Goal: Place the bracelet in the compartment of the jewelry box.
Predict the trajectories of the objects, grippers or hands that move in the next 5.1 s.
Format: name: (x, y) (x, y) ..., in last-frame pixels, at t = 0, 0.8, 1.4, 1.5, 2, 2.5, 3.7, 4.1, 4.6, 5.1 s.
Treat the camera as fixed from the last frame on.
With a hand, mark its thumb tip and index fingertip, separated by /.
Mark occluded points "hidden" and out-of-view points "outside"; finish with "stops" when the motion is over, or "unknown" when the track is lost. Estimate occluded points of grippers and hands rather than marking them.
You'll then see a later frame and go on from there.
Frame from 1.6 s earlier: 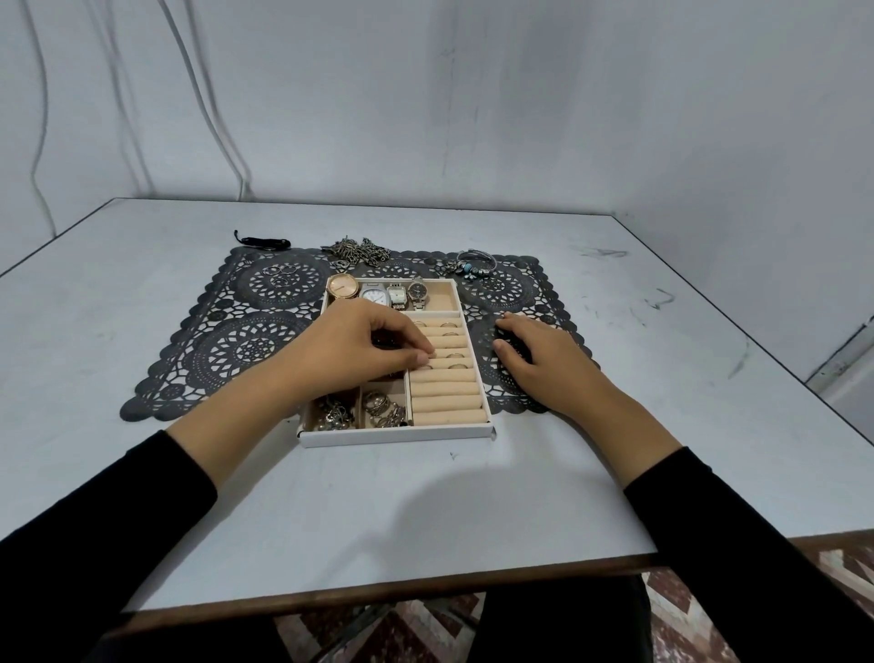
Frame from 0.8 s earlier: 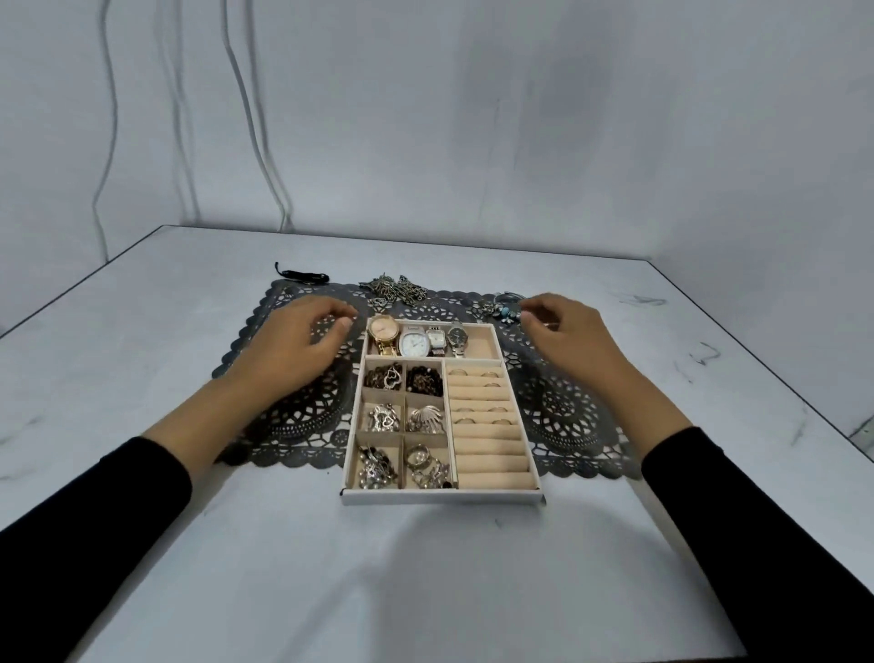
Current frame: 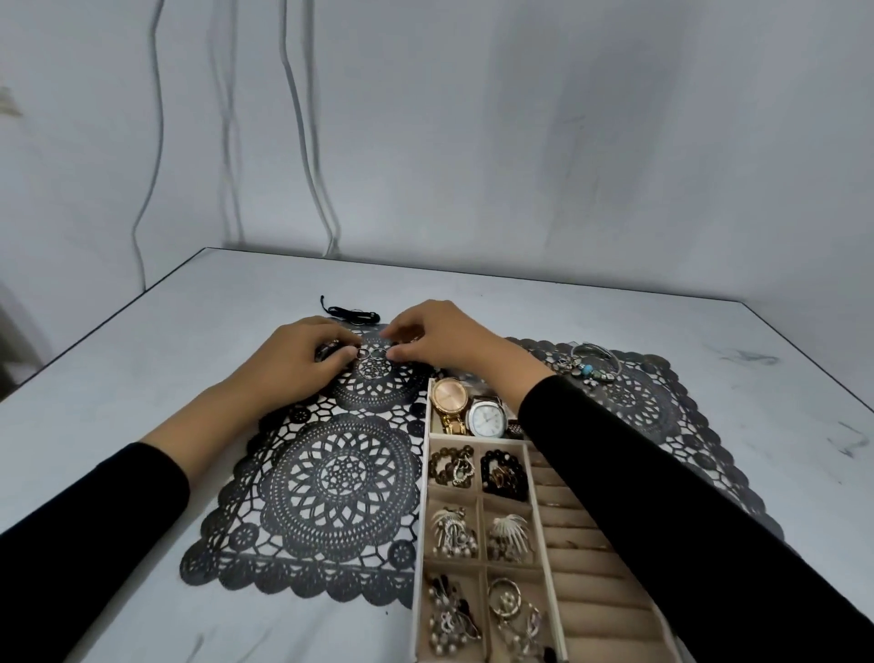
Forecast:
thin metal ring: hidden (370, 352) (369, 350) (372, 350) (417, 360) (522, 454) (550, 520) stops
thin metal ring: hidden (386, 351) (394, 351) (407, 347) (517, 359) (628, 459) (613, 575) stops
left hand: (354, 350)/(362, 342) (366, 353)/(371, 344) (364, 354)/(373, 344) (367, 352)/(374, 345) (409, 359)/(406, 352) (514, 465)/(508, 445) (547, 531)/(539, 504) (549, 536)/(543, 505) (547, 529)/(542, 504) (551, 535)/(542, 505)
right hand: (386, 355)/(381, 337) (387, 360)/(384, 346) (401, 356)/(399, 348) (411, 352)/(409, 345) (524, 368)/(519, 355) (646, 471)/(638, 449) (632, 583)/(616, 574) (630, 574)/(615, 572) stops

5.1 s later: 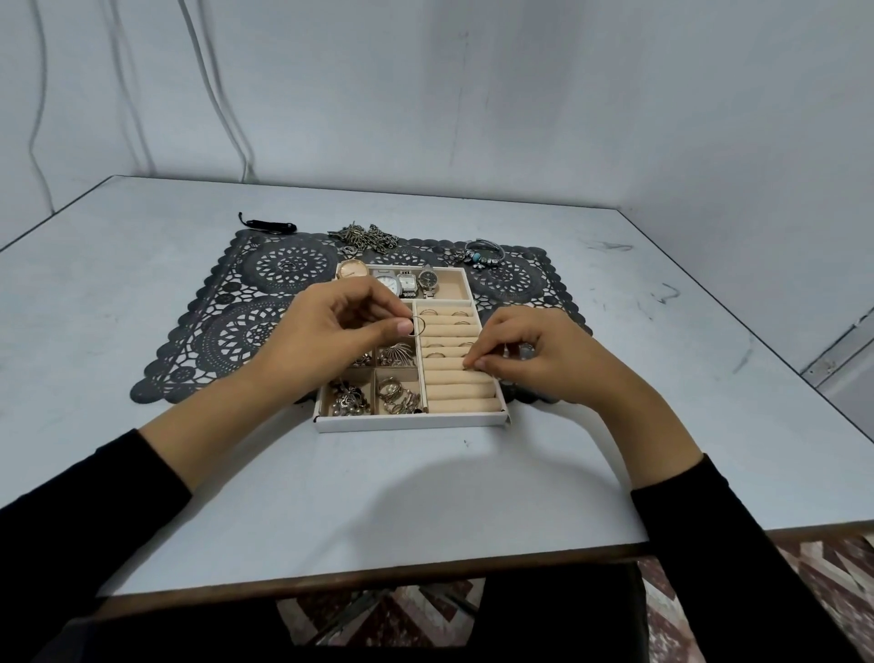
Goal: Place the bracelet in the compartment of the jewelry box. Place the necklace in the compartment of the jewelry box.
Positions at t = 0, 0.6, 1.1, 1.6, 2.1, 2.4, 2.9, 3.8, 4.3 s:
thin metal ring: (417, 325) (436, 346) (439, 362) stops
left hand: (411, 330)/(408, 316) (435, 344)/(433, 335) (439, 358)/(439, 351) (447, 357)/(448, 353) (445, 358)/(445, 353) (447, 363)/(449, 353) (393, 282)/(400, 277) (276, 241)/(284, 225) (277, 231)/(287, 222)
right hand: (475, 363)/(466, 360) (511, 328)/(510, 306) (508, 330)/(510, 308) (508, 330)/(510, 309) (509, 330)/(509, 311) (509, 329)/(509, 310) (511, 314)/(512, 299) (481, 256)/(475, 249) (483, 256)/(476, 250)

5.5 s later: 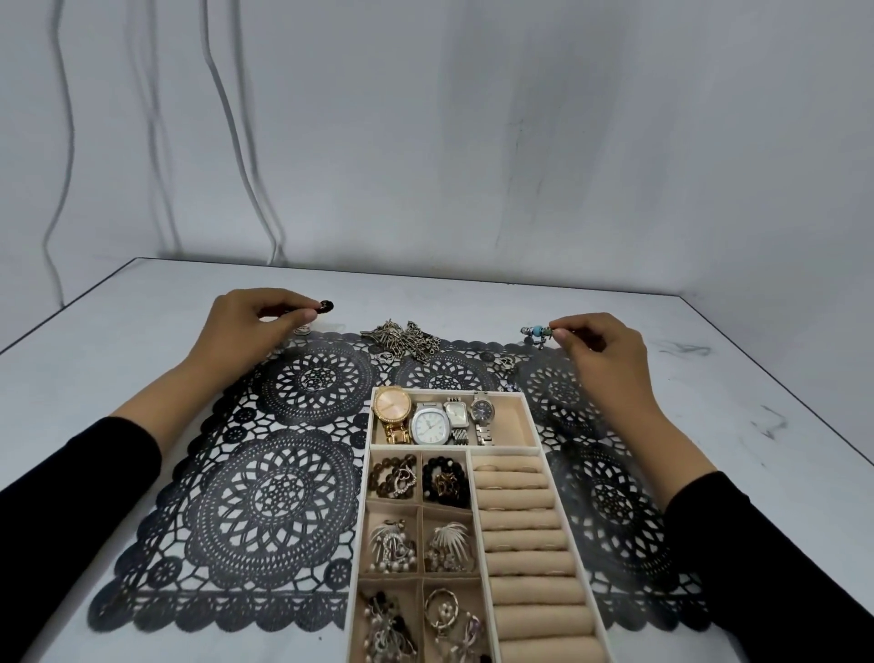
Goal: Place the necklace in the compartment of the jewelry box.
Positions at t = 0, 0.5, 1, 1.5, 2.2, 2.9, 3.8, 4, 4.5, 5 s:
silver charm bracelet with turquoise bead: (538, 334) (553, 328) (522, 369) (491, 400) (496, 416) (495, 419) stops
black cord bracelet: (317, 308) (342, 320) (370, 357) (389, 364) (383, 359) (387, 361) (417, 372) (452, 382) (531, 390) (523, 405)
left hand: (315, 313)/(321, 304) (336, 328)/(337, 313) (358, 368)/(362, 348) (376, 379)/(376, 355) (369, 373)/(370, 348) (374, 381)/(373, 356) (406, 389)/(410, 367) (439, 398)/(444, 376) (523, 399)/(530, 384) (518, 412)/(527, 399)
right hand: (556, 331)/(552, 323) (581, 326)/(579, 316) (552, 372)/(548, 358) (520, 403)/(515, 384) (529, 430)/(518, 415) (528, 437)/(515, 418) (578, 440)/(573, 412) stops

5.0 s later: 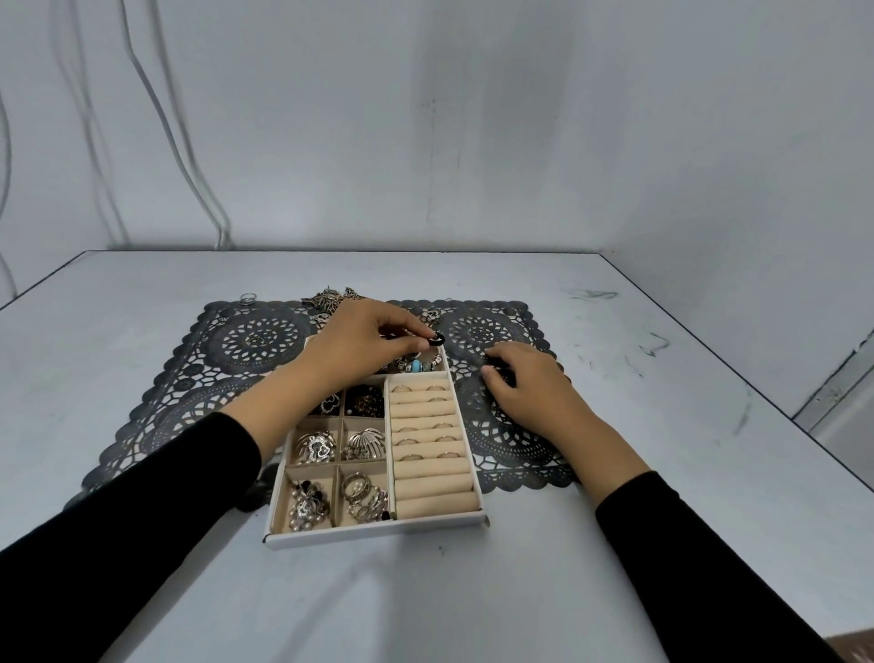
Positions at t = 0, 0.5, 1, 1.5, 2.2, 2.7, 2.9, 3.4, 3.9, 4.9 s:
black cord bracelet: (433, 339) (417, 353) (394, 350) stops
small silver earring: hidden hidden hidden hidden (429, 312) (434, 312) (436, 312) (431, 311) (424, 305) (332, 319)
small silver earring: hidden hidden hidden hidden (434, 320) (434, 320) (434, 320) (441, 320) (452, 307) (417, 315)
left hand: (426, 343)/(433, 332) (413, 352)/(422, 343) (398, 333)/(406, 321) (344, 301)/(355, 291) (418, 306)/(428, 298) (431, 311)/(440, 306) (434, 311)/(442, 306) (433, 311)/(436, 304) (422, 300)/(421, 296) (327, 318)/(328, 307)
right hand: (484, 364)/(486, 346) (483, 364)/(485, 347) (484, 363)/(484, 348) (461, 331)/(454, 317) (443, 326)/(435, 320) (445, 324)/(440, 321) (441, 327)/(439, 319) (450, 318)/(447, 313) (464, 307)/(461, 298) (437, 311)/(437, 295)

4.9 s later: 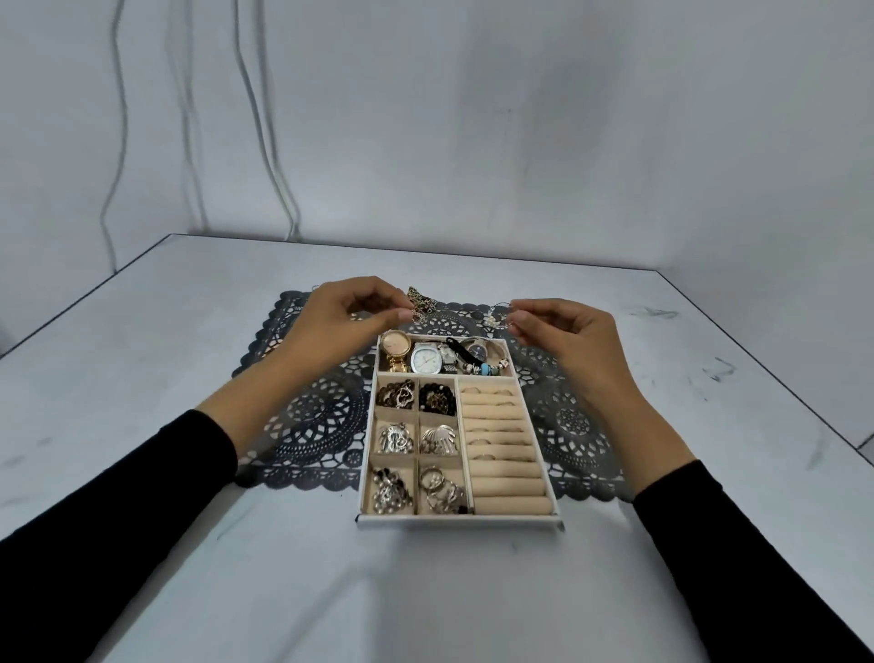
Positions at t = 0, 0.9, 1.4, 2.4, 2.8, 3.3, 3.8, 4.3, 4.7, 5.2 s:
small silver earring: (417, 319) (399, 343) (398, 344) (401, 349) (400, 358) (410, 390) (402, 440) (393, 473) (394, 478) (390, 484)
small silver earring: (500, 321) (440, 443) (435, 484) (441, 495) (441, 495) hidden hidden hidden hidden hidden
left hand: (411, 316)/(412, 306) (388, 342)/(386, 330) (391, 342)/(387, 330) (393, 349)/(393, 337) (396, 356)/(395, 342) (404, 389)/(407, 373) (394, 437)/(404, 429) (392, 466)/(401, 457) (392, 469)/(402, 455) (371, 392)/(384, 379)
right hand: (516, 319)/(515, 303) (455, 436)/(439, 418) (442, 472)/(430, 461) (464, 442)/(448, 418) (537, 365)/(529, 350) (543, 399)/(545, 371) (543, 399)/(545, 374) (543, 400)/(543, 376) (543, 400)/(543, 376) (549, 384)/(548, 368)

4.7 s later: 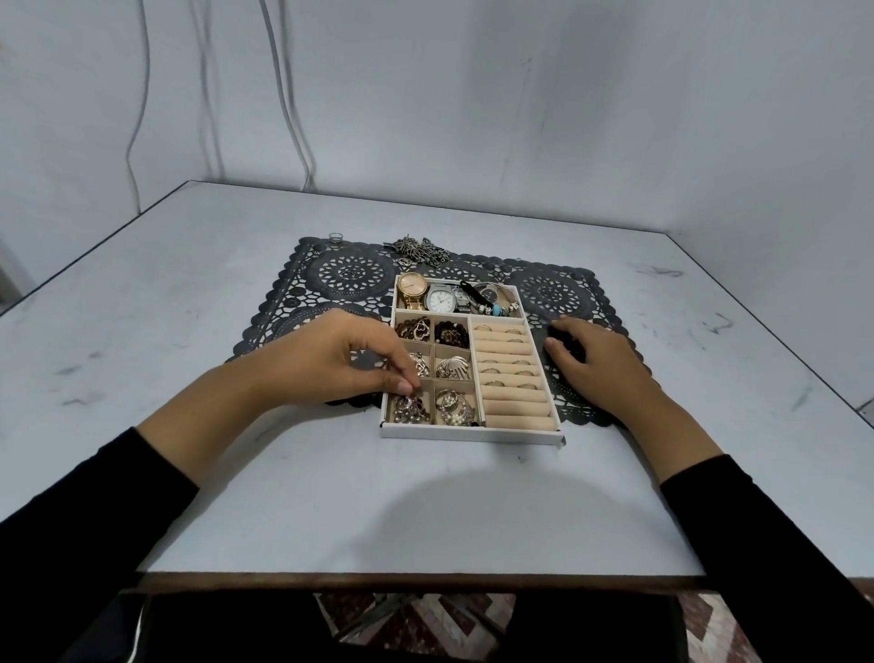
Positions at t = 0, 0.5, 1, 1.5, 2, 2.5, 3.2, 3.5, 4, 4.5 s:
thin silver ring: (336, 234) (336, 234) (336, 234) (336, 234) (342, 235) (347, 236) (358, 242) (360, 242) (364, 240) (376, 243)
left hand: (412, 386)/(421, 376) (393, 321)/(405, 310) (341, 275)/(342, 259) (324, 252)/(328, 237) (323, 246)/(336, 235) (325, 245)/(332, 238) (332, 249)/(339, 244) (332, 250)/(335, 241) (333, 243)/(334, 237) (342, 235)/(335, 233)
right hand: (550, 340)/(551, 320) (557, 326)/(555, 313) (508, 254)/(505, 244) (380, 232)/(373, 221) (347, 236)/(336, 238) (354, 236)/(344, 234) (367, 247)/(357, 242) (368, 247)/(361, 241) (370, 248)/(369, 239) (384, 250)/(377, 240)

